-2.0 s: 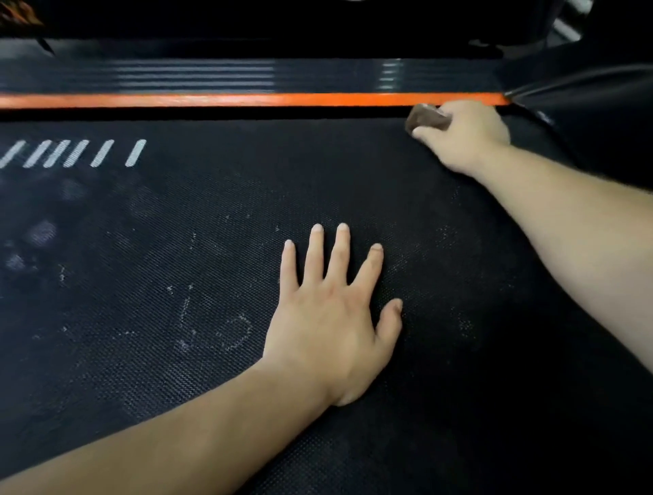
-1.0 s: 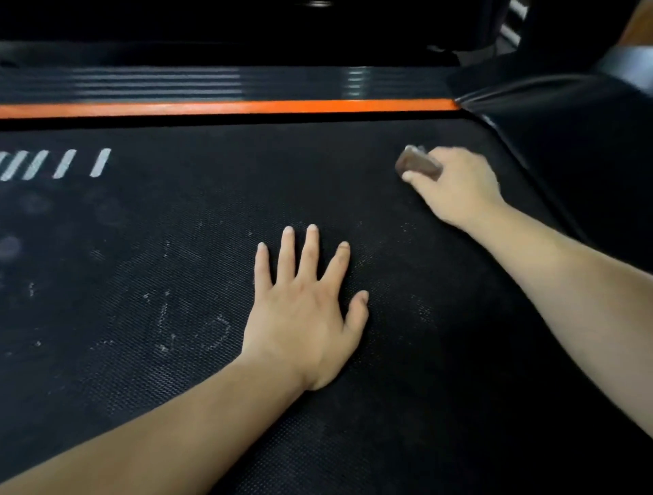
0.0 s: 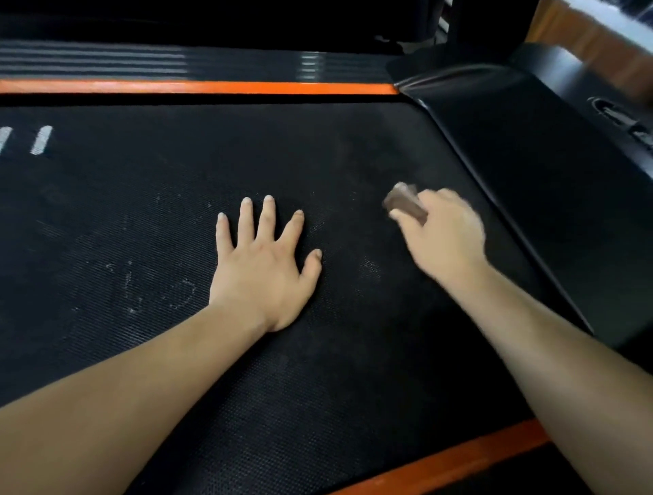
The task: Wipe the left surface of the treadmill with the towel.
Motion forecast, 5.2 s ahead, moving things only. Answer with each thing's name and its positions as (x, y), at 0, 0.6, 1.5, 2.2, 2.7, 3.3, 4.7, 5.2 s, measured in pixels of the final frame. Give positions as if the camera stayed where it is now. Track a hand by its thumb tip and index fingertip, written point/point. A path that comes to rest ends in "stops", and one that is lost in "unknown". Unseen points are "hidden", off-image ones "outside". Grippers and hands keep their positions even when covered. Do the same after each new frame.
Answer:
folded brown towel: (406, 203) (446, 232) (391, 107) (404, 122) (398, 102) (410, 115) (447, 189) (490, 243)
left hand: (316, 248)/(297, 207) (331, 243)/(318, 214) (375, 230)/(354, 190) (376, 228)/(354, 187) (376, 228)/(354, 188) (374, 229)/(352, 191) (372, 231)/(349, 196) (367, 260)/(354, 233)
right hand: (395, 211)/(417, 221) (431, 243)/(462, 255) (379, 110)/(395, 116) (397, 125)/(404, 127) (392, 106)/(397, 106) (403, 117)/(409, 115) (441, 193)/(446, 192) (486, 248)/(490, 247)

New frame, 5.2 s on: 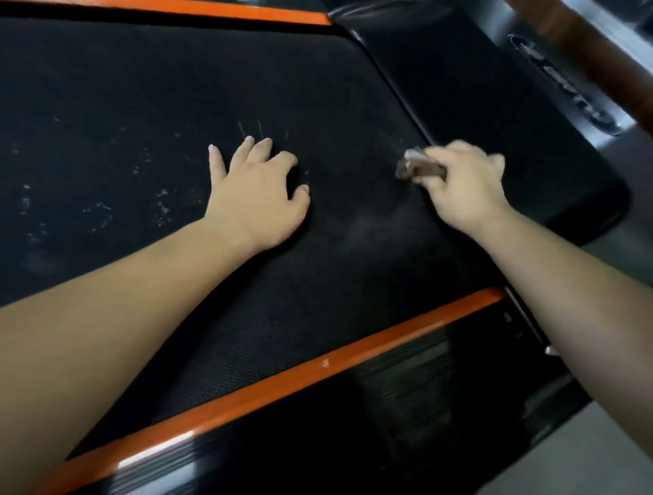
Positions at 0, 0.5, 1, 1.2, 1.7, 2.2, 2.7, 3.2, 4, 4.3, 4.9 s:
folded brown towel: (419, 167) (454, 230) (430, 239) (383, 251) (215, 301) outside outside outside hidden hidden hidden
left hand: (303, 184)/(290, 161) (290, 258)/(270, 205) (254, 263)/(248, 213) (178, 294)/(176, 230) outside outside outside unknown
right hand: (416, 172)/(420, 172) (442, 235)/(459, 247) (423, 237)/(442, 262) (378, 251)/(397, 281) (204, 296)/(231, 326) outside outside outside unknown

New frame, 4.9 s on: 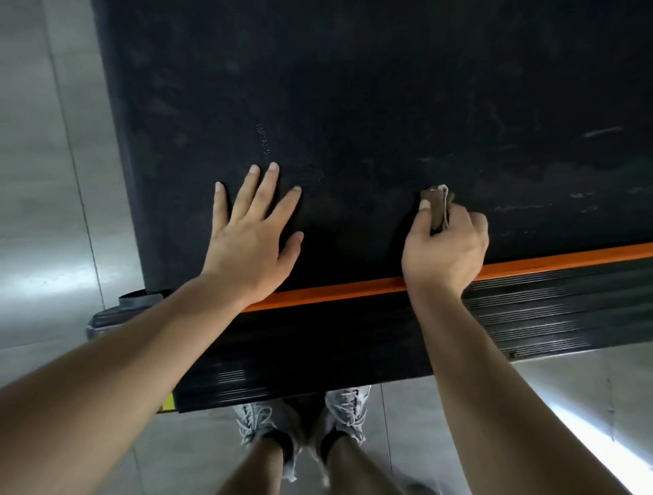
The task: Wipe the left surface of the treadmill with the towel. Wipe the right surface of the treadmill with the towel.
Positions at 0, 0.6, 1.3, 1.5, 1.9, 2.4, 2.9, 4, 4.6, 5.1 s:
folded brown towel: (437, 206) (311, 222) (131, 251) (102, 270) outside outside outside outside outside outside
left hand: (296, 230)/(293, 186) (205, 237)/(197, 191) (58, 262)/(66, 233) outside outside outside outside outside outside outside
right hand: (430, 204)/(432, 220) (303, 221)/(318, 232) (117, 256)/(145, 263) (89, 281)/(116, 266) outside outside outside outside outside outside

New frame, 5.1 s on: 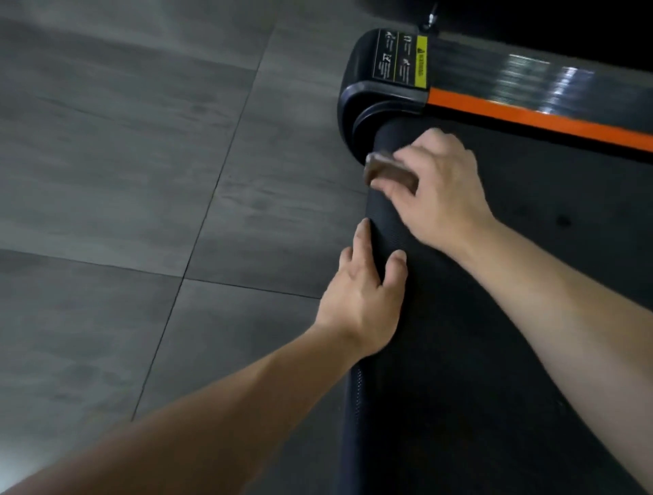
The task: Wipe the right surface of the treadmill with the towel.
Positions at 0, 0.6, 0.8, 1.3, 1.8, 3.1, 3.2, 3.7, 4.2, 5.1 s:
folded brown towel: (389, 171) (393, 133) (380, 156) (401, 175) (445, 123) (408, 225) (402, 278) (371, 224) (355, 188) (393, 239)
left hand: (401, 248)/(368, 213) (400, 248)/(373, 218) (400, 246)/(378, 227) (396, 256)/(369, 238) (393, 255)/(372, 242) (391, 317)/(358, 278) (393, 321)/(361, 278) (387, 271)/(373, 260) (390, 277)/(379, 276) (360, 322)/(355, 296)
right hand: (375, 179)/(394, 167) (380, 146)/(394, 132) (366, 168)/(377, 151) (389, 190)/(395, 173) (426, 126)/(437, 124) (391, 239)/(406, 228) (381, 299)/(387, 275) (356, 243)/(364, 228) (345, 207)/(364, 194) (373, 260)/(388, 246)

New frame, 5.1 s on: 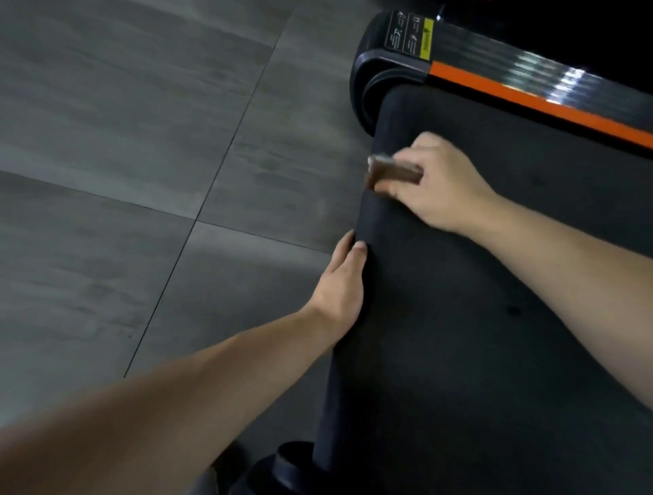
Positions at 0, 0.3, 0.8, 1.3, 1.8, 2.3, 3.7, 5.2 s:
folded brown towel: (393, 173) (382, 233) (416, 228) (444, 219) (416, 290) (404, 422) (478, 116) (515, 110)
left hand: (360, 241)/(356, 228) (348, 262)/(361, 251) (357, 253)/(364, 255) (359, 258)/(363, 253) (368, 285)/(349, 265) (365, 285)/(359, 274) (433, 178)/(414, 137) (434, 180)/(416, 139)
right hand: (375, 188)/(388, 182) (364, 249)/(375, 230) (400, 243)/(412, 230) (425, 222)/(442, 229) (400, 307)/(419, 297) (381, 444)/(390, 413) (465, 120)/(475, 125) (500, 112)/(509, 127)

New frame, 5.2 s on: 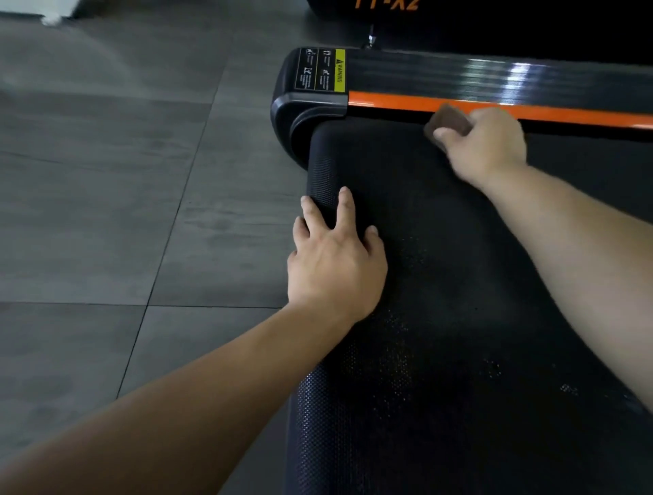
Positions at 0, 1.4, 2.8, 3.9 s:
folded brown towel: (448, 124) (436, 249) outside (501, 272)
left hand: (371, 225)/(342, 182) (354, 221)/(339, 183) (405, 298)/(396, 253) (419, 271)/(400, 227)
right hand: (433, 130)/(449, 143) (424, 259)/(445, 263) outside (480, 281)/(513, 291)

